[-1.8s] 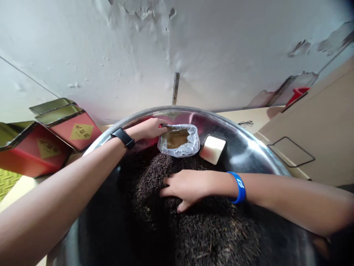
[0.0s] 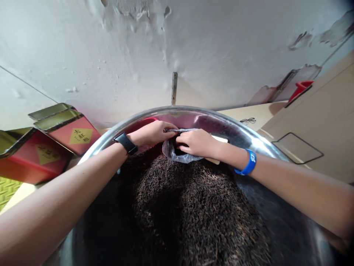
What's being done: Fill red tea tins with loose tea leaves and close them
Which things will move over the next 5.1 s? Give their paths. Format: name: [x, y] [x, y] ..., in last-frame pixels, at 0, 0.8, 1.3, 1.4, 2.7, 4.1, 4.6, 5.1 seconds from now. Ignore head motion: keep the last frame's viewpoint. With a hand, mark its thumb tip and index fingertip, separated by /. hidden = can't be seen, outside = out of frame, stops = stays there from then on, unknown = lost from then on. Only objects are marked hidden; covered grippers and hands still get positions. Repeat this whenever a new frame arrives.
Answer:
dark loose tea leaves: [194, 207] [194, 207] [194, 207] [194, 207] [192, 214] [193, 220] stops
right hand: [180, 147]/[180, 147] [172, 252]/[146, 212] [171, 247]/[145, 213] [172, 246]/[146, 213] [212, 249]/[206, 223] [172, 222]/[169, 208] [195, 218]/[194, 220] [191, 216]/[193, 220]

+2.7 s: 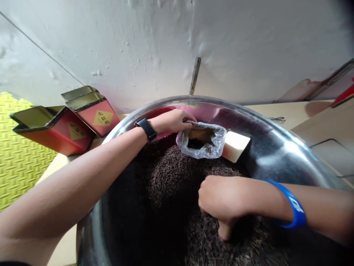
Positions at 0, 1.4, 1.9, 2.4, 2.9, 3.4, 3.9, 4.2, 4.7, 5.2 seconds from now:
dark loose tea leaves: [210, 207] [212, 213] [211, 212] [211, 213] [212, 214] [211, 213] [212, 216] stops
right hand: [225, 243]/[219, 218] [186, 210]/[183, 196] [208, 210]/[206, 212] [204, 208]/[205, 212] [193, 209]/[187, 208] [217, 216]/[218, 218] [189, 208]/[171, 207] [193, 210]/[181, 207] [218, 215]/[219, 215] [209, 208]/[206, 207]

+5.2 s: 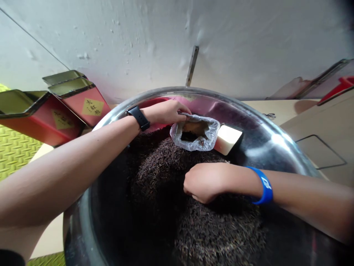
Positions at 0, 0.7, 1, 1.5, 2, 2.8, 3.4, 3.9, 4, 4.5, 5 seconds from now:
right hand: [198, 196]/[196, 196] [176, 172]/[164, 159] [174, 162]/[167, 146] [176, 158]/[165, 150] [177, 160]/[164, 154] [178, 167]/[164, 164] [173, 181]/[166, 180] [179, 219]/[174, 201] [177, 217]/[175, 200] [170, 187]/[178, 182] [178, 136]/[182, 137]

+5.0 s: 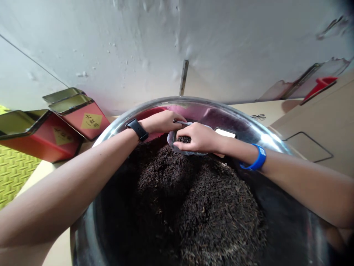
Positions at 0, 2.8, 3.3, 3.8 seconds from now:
right hand: [175, 144]/[180, 144] [187, 138]/[181, 142] [184, 144]/[185, 144] [175, 170]/[171, 171]

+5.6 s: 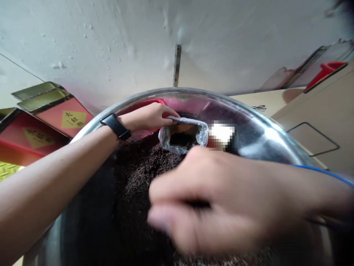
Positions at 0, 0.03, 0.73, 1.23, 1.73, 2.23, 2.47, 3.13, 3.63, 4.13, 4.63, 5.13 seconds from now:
red tea tin with plastic liner: [184, 136] [183, 135] [182, 133] [182, 134] [178, 137] [181, 131] [181, 132] [179, 128] [181, 132] [184, 116] [169, 100] [163, 79]
dark loose tea leaves: [191, 203] [191, 203] [191, 203] [192, 212] [191, 210] [191, 210] [190, 211] [193, 202] stops
left hand: [174, 123]/[179, 121] [175, 122]/[180, 121] [172, 117]/[178, 115] [172, 117]/[178, 116] [172, 117]/[177, 116] [172, 114]/[176, 114] [171, 115]/[175, 114] [171, 114]/[175, 114] [171, 120]/[170, 125] [165, 103]/[164, 112] [146, 89]/[148, 97] [134, 73]/[139, 82]
right hand: [152, 226]/[175, 244] [151, 200]/[171, 222] [203, 181]/[216, 172] [193, 192]/[192, 167] [170, 142]/[170, 131] [159, 189]/[166, 177] [191, 240]/[179, 195] [168, 143]/[168, 138] [193, 126]/[196, 122] [205, 99]/[196, 98] [201, 92]/[196, 89] [193, 127]/[187, 120]

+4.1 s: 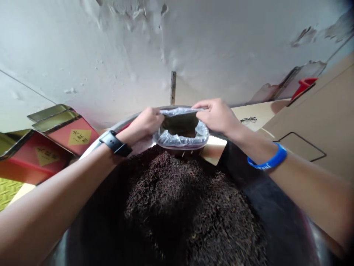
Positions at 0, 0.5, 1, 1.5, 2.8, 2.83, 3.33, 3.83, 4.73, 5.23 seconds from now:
red tea tin with plastic liner: [180, 129] [167, 116] [161, 101] [157, 102] [169, 117] [168, 115] [167, 116] [172, 119] [173, 121] [167, 121]
square tin lid with gold interior: [213, 151] [213, 151] [209, 145] [199, 150] stops
dark loose tea leaves: [191, 209] [191, 209] [191, 209] [185, 191] [186, 210] [186, 211] [189, 206] [187, 208] [182, 213] [183, 209]
left hand: [163, 119]/[162, 126] [147, 108]/[149, 114] [137, 97]/[141, 104] [133, 97]/[139, 103] [147, 109]/[153, 110] [146, 108]/[153, 110] [146, 109]/[152, 111] [151, 111]/[156, 115] [153, 112]/[161, 112] [147, 115]/[153, 117]
right hand: [196, 115]/[190, 114] [193, 110]/[189, 107] [190, 137]/[184, 131] [179, 133]/[181, 131] [161, 178]/[156, 183] [166, 169]/[160, 173] [179, 160]/[174, 156] unknown

